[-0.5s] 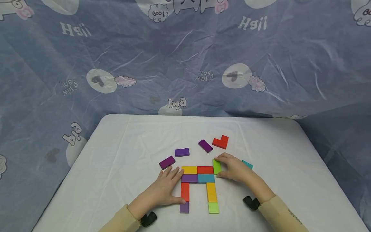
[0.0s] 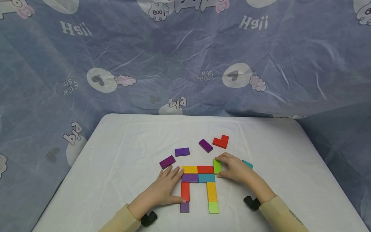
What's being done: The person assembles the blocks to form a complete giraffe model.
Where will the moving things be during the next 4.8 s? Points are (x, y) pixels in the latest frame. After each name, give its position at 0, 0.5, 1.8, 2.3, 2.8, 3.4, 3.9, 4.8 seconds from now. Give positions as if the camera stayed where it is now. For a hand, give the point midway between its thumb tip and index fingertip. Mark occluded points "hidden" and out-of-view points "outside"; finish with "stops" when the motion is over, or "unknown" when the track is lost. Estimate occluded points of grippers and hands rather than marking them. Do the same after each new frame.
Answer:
red rectangular block: (220, 143) (220, 143) (219, 143) (220, 147) (218, 148) (217, 152) stops
right hand: (220, 168) (221, 168) (226, 144) (223, 147) (222, 148) (221, 151) (221, 152) (210, 145)

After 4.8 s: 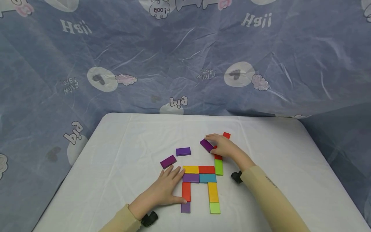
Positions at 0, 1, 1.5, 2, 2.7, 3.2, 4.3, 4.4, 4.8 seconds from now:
dark purple rectangular block: (207, 146) (213, 136) (217, 138) stops
right hand: (212, 145) (217, 137) (221, 138) (223, 139) (222, 141) (222, 141) (208, 142) (202, 145) (193, 150)

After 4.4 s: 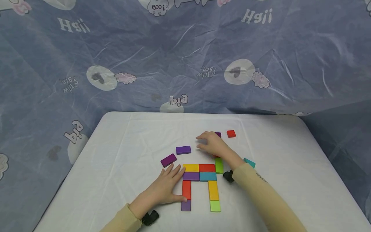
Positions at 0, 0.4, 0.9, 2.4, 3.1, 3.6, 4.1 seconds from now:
violet rectangular block: (183, 150) (184, 150) (187, 147) (218, 125) stops
right hand: (202, 143) (193, 148) (196, 148) (225, 125) (221, 127) (221, 128) (220, 130)

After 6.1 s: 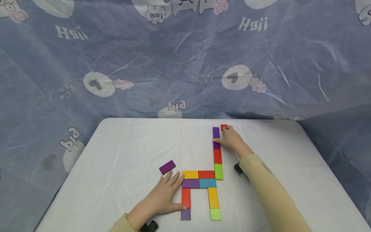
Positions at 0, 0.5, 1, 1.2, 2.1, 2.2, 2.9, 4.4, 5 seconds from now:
small red square block: (224, 127) (219, 124) (216, 124) stops
teal triangular block: (248, 172) (248, 172) (248, 172) (248, 172) (248, 172) (248, 172) (248, 172) (232, 133) (225, 129)
right hand: (224, 134) (222, 131) (220, 131) (220, 131) (219, 132) (219, 131) (237, 159) (239, 132) (232, 128)

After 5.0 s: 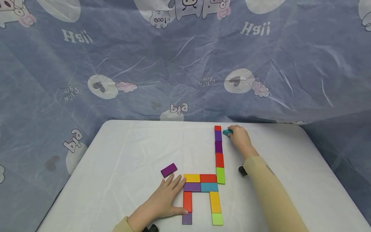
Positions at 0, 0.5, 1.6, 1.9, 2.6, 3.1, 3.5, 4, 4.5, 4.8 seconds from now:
right hand: (234, 131) (237, 133) (236, 129) (236, 129) (236, 129) (236, 127) (222, 128) (218, 132) stops

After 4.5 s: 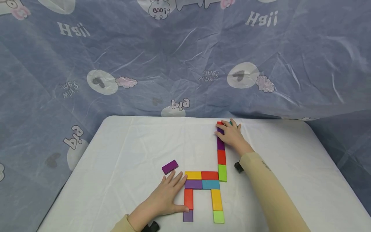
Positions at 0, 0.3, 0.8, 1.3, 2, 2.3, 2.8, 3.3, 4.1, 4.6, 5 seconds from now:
dark purple rectangular block: (170, 167) (170, 167) (170, 167) (170, 167) (170, 167) (170, 167) (170, 167) (170, 167) (171, 168) (175, 175) (177, 180)
right hand: (220, 129) (220, 129) (224, 129) (227, 149) (222, 191) (220, 194) stops

